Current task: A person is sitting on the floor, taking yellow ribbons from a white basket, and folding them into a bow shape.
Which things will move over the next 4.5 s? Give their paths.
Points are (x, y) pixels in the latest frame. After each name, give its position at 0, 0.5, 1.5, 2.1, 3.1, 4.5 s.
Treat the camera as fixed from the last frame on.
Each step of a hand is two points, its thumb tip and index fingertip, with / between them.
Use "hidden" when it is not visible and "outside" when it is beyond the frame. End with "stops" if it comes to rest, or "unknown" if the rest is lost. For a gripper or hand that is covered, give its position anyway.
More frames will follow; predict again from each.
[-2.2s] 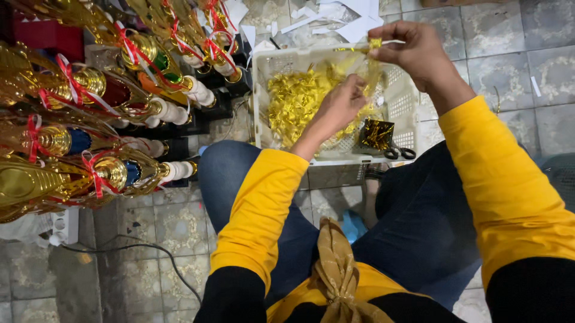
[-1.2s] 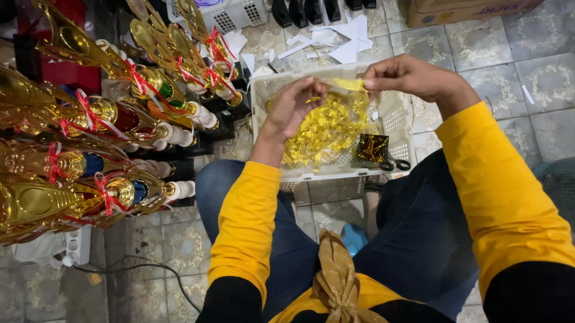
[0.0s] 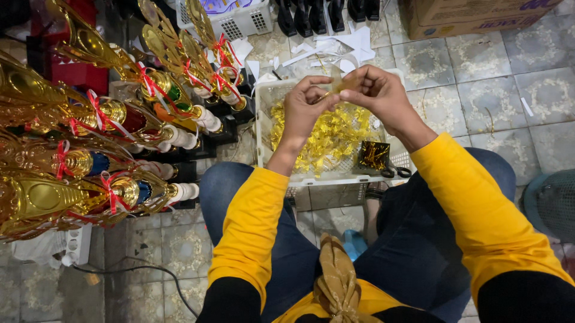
right hand: (339, 94)/(344, 78) (340, 98)/(344, 78) (342, 96)/(340, 82) (342, 94)/(341, 82) (341, 91)/(349, 60) (337, 101)/(336, 84)

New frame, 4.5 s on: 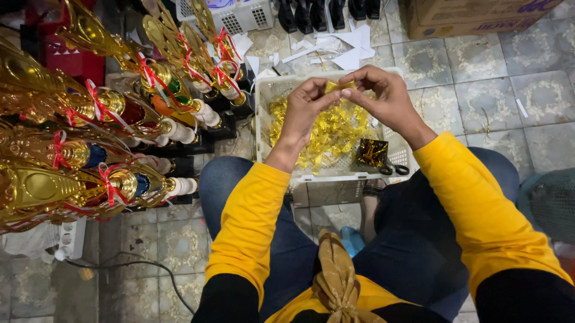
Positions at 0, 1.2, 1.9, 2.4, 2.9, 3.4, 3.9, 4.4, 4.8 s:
sheer gold ribbon: (338, 86) (335, 87) (343, 94) (355, 124) (368, 133) (364, 132) (356, 113) (355, 102) (349, 103)
gold twist tie: hidden hidden hidden (372, 137) (384, 127) (384, 112) (372, 112) (361, 100) (355, 101)
left hand: (340, 93)/(334, 84) (335, 91)/(326, 94) (342, 102)/(336, 97) (358, 132)/(354, 126) (363, 141)/(362, 135) (362, 140)/(356, 137) (354, 118)/(350, 115) (349, 103)/(350, 105) (346, 102)/(346, 102)
right hand: (339, 95)/(339, 79) (378, 143)/(381, 143) (384, 146)/(378, 140) (383, 129)/(378, 128) (391, 118)/(388, 113) (391, 106)/(385, 105) (380, 117)/(381, 115) (368, 106)/(368, 102) (360, 107)/(358, 105)

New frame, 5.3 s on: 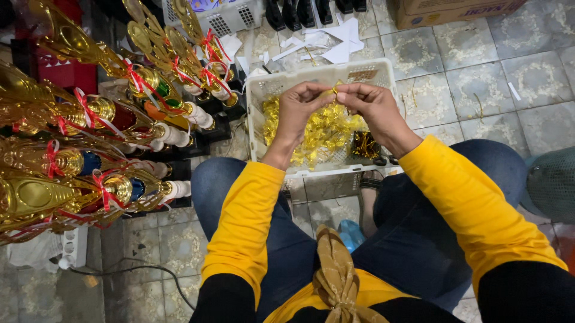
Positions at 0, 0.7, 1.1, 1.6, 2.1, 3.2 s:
gold twist tie: (334, 90) (330, 93) (329, 96) (330, 99) (330, 104) (330, 96)
left hand: (336, 96)/(329, 86) (324, 87)/(322, 80) (324, 93)/(325, 88) (324, 95)/(327, 89) (326, 100)/(324, 98) (325, 93)/(320, 91)

